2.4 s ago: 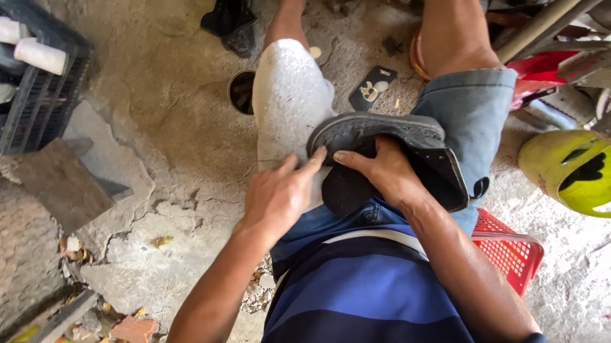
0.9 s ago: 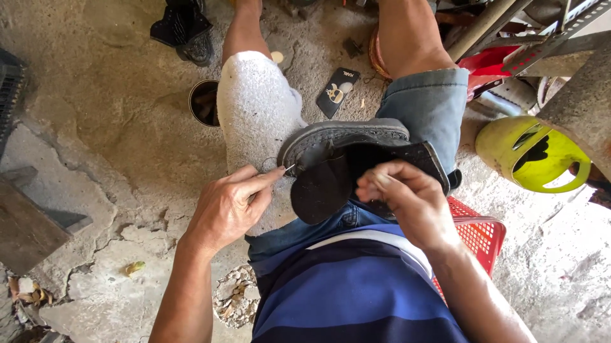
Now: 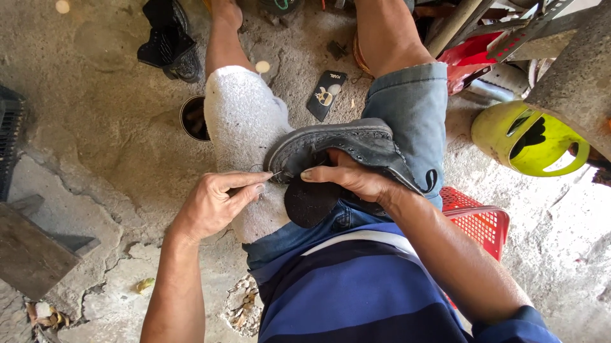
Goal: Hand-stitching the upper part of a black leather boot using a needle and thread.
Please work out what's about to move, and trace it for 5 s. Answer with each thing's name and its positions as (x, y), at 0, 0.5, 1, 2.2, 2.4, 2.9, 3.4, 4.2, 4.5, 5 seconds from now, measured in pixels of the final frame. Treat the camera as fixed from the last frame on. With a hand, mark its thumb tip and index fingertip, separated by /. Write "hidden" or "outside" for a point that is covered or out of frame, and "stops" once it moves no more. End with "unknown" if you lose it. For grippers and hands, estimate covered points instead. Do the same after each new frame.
black leather boot: (348, 162) (349, 161) (348, 161) (343, 163) (345, 166) (347, 173) (357, 167) (351, 170) (353, 172) (351, 176)
stitching awl needle: (264, 177) (264, 175) (266, 180) (214, 193) (206, 203) (235, 203) (257, 201) (175, 220) (216, 233) (257, 210)
dark sewing thread: (258, 169) hidden hidden (247, 178) (246, 177) (242, 179) (235, 184) (235, 171) (241, 169) (245, 169)
left hand: (260, 189)/(273, 175) (260, 187)/(270, 177) (264, 191)/(271, 184) (242, 183)/(214, 203) (224, 202)/(198, 222) (256, 201)/(249, 206) (276, 191)/(277, 190) (207, 217)/(218, 229) (246, 236)/(244, 236) (257, 217)/(251, 228)
right hand: (300, 173)/(295, 158) (288, 157)/(295, 143) (286, 155)/(294, 144) (322, 174)/(318, 152) (309, 171)/(320, 155) (436, 215)/(437, 206) (285, 195)/(274, 168) (364, 203)/(367, 174) (375, 215)/(374, 205) (406, 237)/(409, 246)

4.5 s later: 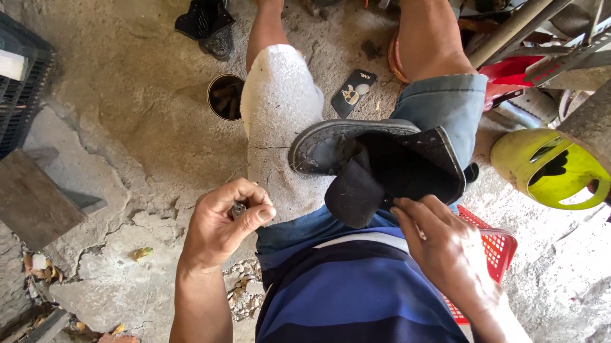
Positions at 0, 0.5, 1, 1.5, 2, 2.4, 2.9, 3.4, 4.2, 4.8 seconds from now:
black leather boot: (382, 167) (383, 169) (383, 169) (383, 169) (373, 165) (375, 166) (375, 166) (375, 166) (404, 201) (423, 252)
stitching awl needle: (241, 205) (277, 191) (266, 165) (280, 180) (253, 197) (206, 211) (292, 192) (275, 192) (285, 206) (280, 272)
dark sewing thread: (269, 148) (271, 148) (475, 195) (269, 151) (268, 168) (266, 176) (259, 179) (275, 174) (309, 176) hidden
left hand: (269, 212)/(267, 213) (277, 198)/(268, 208) (289, 156)/(290, 146) (272, 176)/(283, 173) (276, 194)/(278, 199) (229, 198)/(224, 184) (294, 177)/(297, 168) (295, 181)/(292, 175) (319, 191)/(306, 165) (295, 268)/(299, 253)
right hand: (396, 213)/(397, 204) (420, 242)/(421, 251) (568, 204)/(563, 238) (403, 202)/(403, 186) (378, 191)/(385, 186) (491, 216)/(493, 217) (491, 189)/(475, 210) (406, 206)/(404, 172) (370, 182)/(374, 178) (408, 243)/(397, 241)

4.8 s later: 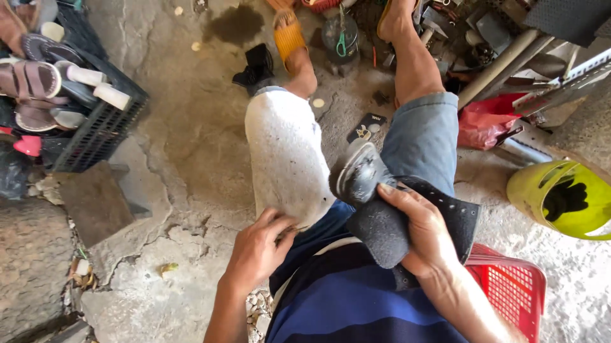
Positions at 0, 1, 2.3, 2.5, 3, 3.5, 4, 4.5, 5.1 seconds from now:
black leather boot: (399, 208) (366, 180) (373, 168) (373, 170) (369, 166) (365, 177) (366, 183) (358, 169) (360, 185)
stitching awl needle: (281, 235) (253, 157) (320, 136) (320, 141) (327, 140) (309, 154) (303, 158) stops
dark sewing thread: hidden (290, 161) (294, 146) stops
left hand: (294, 233)/(299, 222) (273, 154)/(268, 159) (299, 160)/(316, 133) (302, 164)/(325, 136) (311, 148)/(331, 140) (290, 163)/(314, 150) (281, 169)/(307, 154) stops
right hand: (380, 188)/(373, 190) (345, 160)/(341, 162) (350, 150)/(346, 148) (350, 150)/(343, 148) (341, 144)/(341, 148) (359, 189)/(363, 174) (501, 208)/(499, 197) (363, 197)/(365, 193) (355, 158)/(339, 161)

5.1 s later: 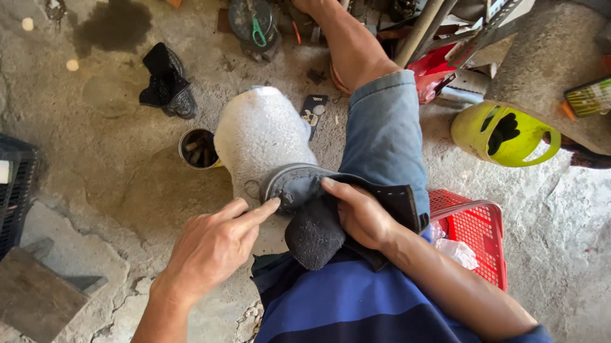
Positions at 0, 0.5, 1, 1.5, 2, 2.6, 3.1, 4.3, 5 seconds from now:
black leather boot: (339, 210) (336, 208) (348, 204) (345, 197) (347, 198) (356, 195) (355, 192) (358, 194) (361, 197)
stitching awl needle: (272, 206) (271, 200) (283, 192) (278, 184) (215, 192) (230, 210) (249, 206) (258, 255) (221, 206)
dark sewing thread: (252, 189) (252, 189) (253, 190) (254, 191) (256, 191) (256, 192) (268, 190) (264, 192) (261, 188)
left hand: (254, 224)/(276, 199) (261, 213)/(278, 196) (277, 204)/(289, 187) (282, 187)/(271, 188) (247, 192)/(192, 213) (261, 204)/(248, 185) (271, 195)/(269, 183) (282, 250)/(278, 255) (240, 181)/(234, 170)
right hand: (325, 183)/(307, 188) (308, 189)/(290, 190) (316, 182)/(302, 181) (307, 163)/(312, 175) (311, 162)/(315, 174) (425, 217)/(435, 217) (288, 204)/(290, 148) (375, 206)/(373, 184) (410, 242)/(428, 256)

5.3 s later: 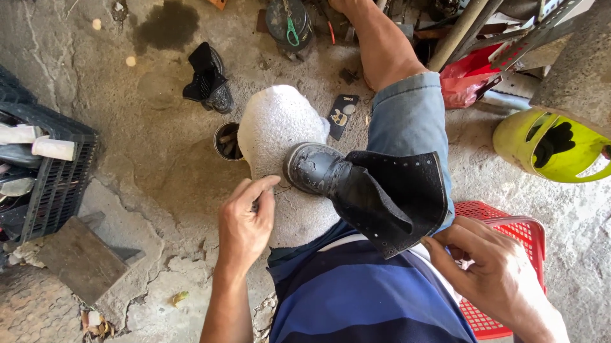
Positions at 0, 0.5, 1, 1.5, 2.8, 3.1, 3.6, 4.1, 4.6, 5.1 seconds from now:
black leather boot: (369, 192) (369, 192) (369, 192) (362, 188) (359, 190) (358, 189) (355, 181) (355, 176) (355, 177) (356, 182)
stitching awl needle: (256, 204) (267, 207) (200, 242) (271, 203) (274, 202) (271, 200) (265, 182) (296, 161) stops
dark sewing thread: (282, 188) (286, 188) (264, 197) (285, 188) hidden hidden hidden hidden hidden hidden
left hand: (268, 191)/(276, 179) (287, 197)/(285, 192) (217, 243)/(224, 245) (296, 194)/(264, 158) (296, 185)/(280, 164) (298, 185)/(288, 176) (283, 170)/(275, 152) (278, 193)/(289, 163) (281, 192)/(291, 164) (287, 193)/(304, 156)
right hand: (430, 243)/(438, 251) (433, 247)/(446, 259) (500, 201)/(504, 195) (428, 217)/(404, 192) (356, 178)/(349, 169) (335, 173)/(330, 174) (337, 165)/(336, 166) (331, 164)/(324, 165) (327, 162)/(322, 161) (324, 169)/(323, 167)

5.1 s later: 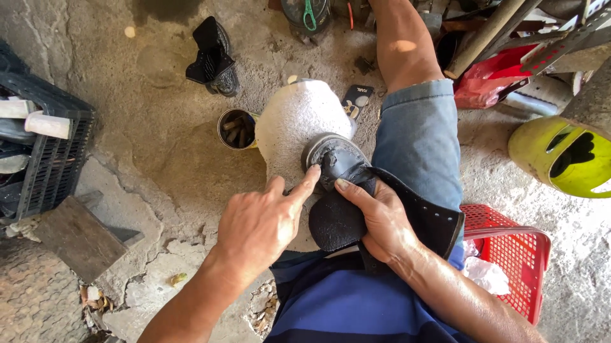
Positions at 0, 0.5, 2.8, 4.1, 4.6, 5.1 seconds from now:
black leather boot: (372, 200) (372, 211) (307, 226) (307, 226) (348, 204) (342, 201)
stitching awl needle: (311, 172) (315, 177) (255, 189) (269, 184) (267, 184) (259, 178)
left hand: (297, 205)/(317, 166) (294, 197)/(321, 171) (242, 212)/(259, 186) (252, 204)/(273, 178) (252, 196)/(266, 179) (244, 179)/(255, 184)
right hand: (338, 183)/(337, 180) (330, 184)/(336, 193) outside (315, 313)/(332, 305) (333, 199)/(325, 195) (321, 194)/(323, 197)

